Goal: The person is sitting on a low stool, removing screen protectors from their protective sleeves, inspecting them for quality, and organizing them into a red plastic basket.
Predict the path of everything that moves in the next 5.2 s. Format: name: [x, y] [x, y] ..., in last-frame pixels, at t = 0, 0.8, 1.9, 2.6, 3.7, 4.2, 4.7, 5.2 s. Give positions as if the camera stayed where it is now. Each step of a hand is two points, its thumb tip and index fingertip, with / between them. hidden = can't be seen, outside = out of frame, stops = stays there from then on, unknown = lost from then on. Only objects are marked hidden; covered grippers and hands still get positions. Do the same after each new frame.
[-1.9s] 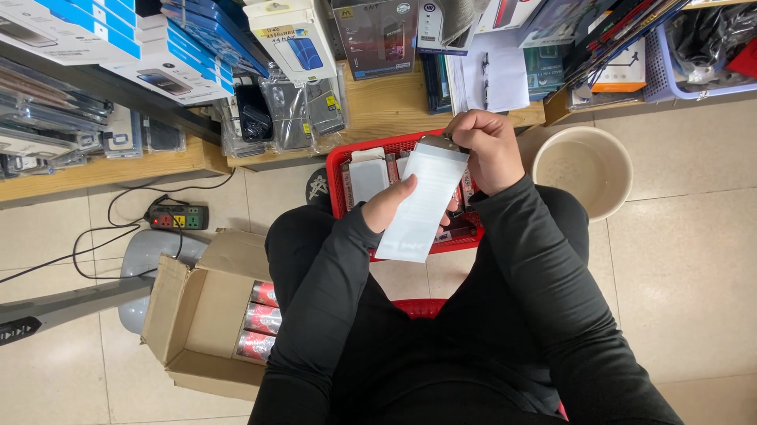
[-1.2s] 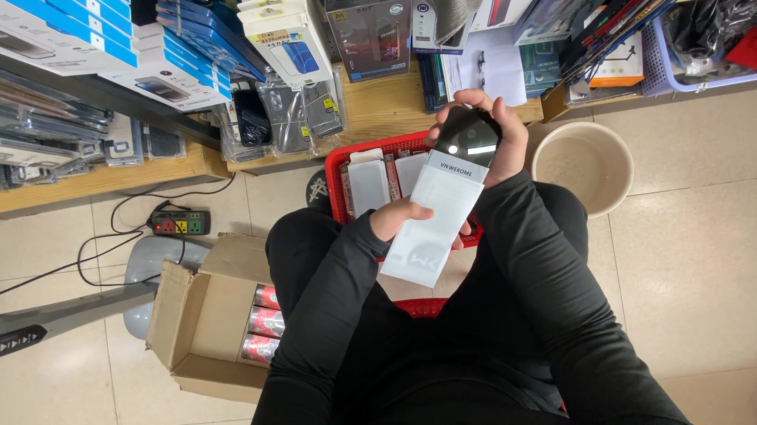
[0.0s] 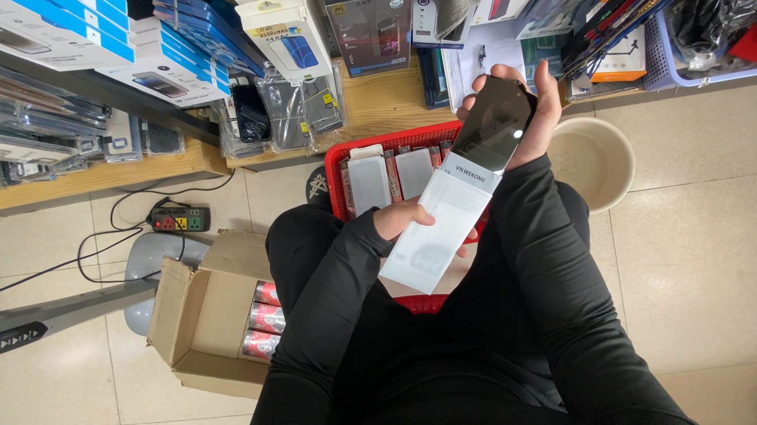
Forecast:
black glass screen protector: [492, 129] [515, 120] [398, 167] [388, 166] [394, 173] [358, 150] [390, 171] [363, 153]
white protective sleeve: [440, 226] [437, 220] [393, 175] [385, 171] [388, 176] [353, 159] [387, 174] [357, 158]
left hand: [436, 222]/[474, 209] [437, 214]/[477, 199] [358, 152]/[386, 138] [351, 145]/[387, 131] [363, 149]/[395, 137] [319, 129]/[376, 118] [339, 155]/[363, 140] [323, 126]/[370, 113]
right hand: [543, 65]/[493, 75] [590, 54]/[544, 51] [445, 153]/[425, 83] [396, 187]/[376, 137] [416, 166]/[397, 116] [362, 257]/[336, 216] [398, 181]/[379, 132] [374, 235]/[349, 186]

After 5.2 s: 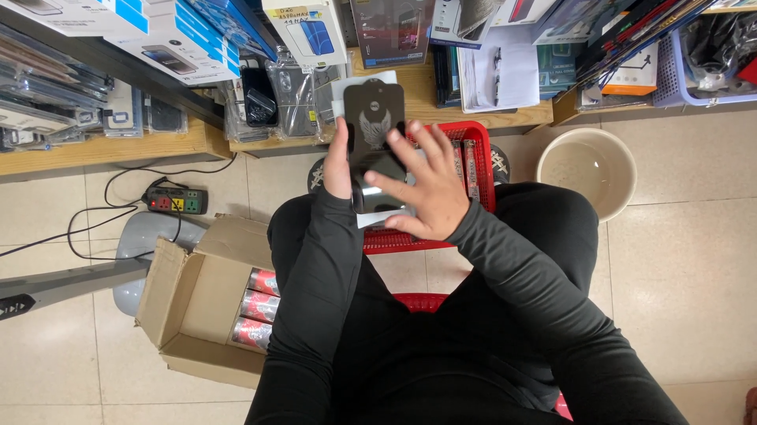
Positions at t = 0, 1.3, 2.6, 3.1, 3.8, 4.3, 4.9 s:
black glass screen protector: [377, 145] [370, 141] [411, 168] [409, 167] [406, 159] [387, 149] [350, 132]
white protective sleeve: [371, 150] [365, 151] [404, 172] [402, 169] [397, 164] [379, 152] [349, 142]
left hand: [340, 114]/[388, 104] [329, 113]/[397, 110] [387, 146]/[421, 133] [385, 147]/[413, 128] [372, 134]/[381, 126] [367, 113]/[377, 108] [309, 111]/[354, 96]
right hand: [385, 229]/[363, 177] [371, 249]/[345, 204] [429, 153]/[440, 90] [422, 159]/[424, 101] [443, 150]/[436, 91] [424, 177]/[405, 122] [416, 206]/[388, 158]

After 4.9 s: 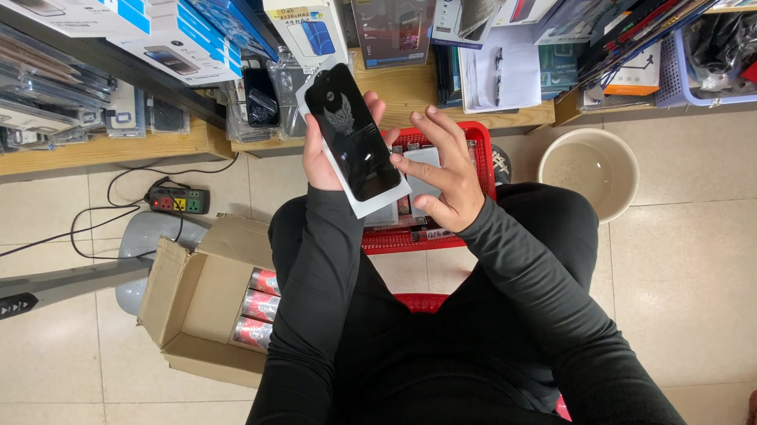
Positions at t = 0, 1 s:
right hand: [417, 208]/[390, 160] [387, 235]/[363, 197]

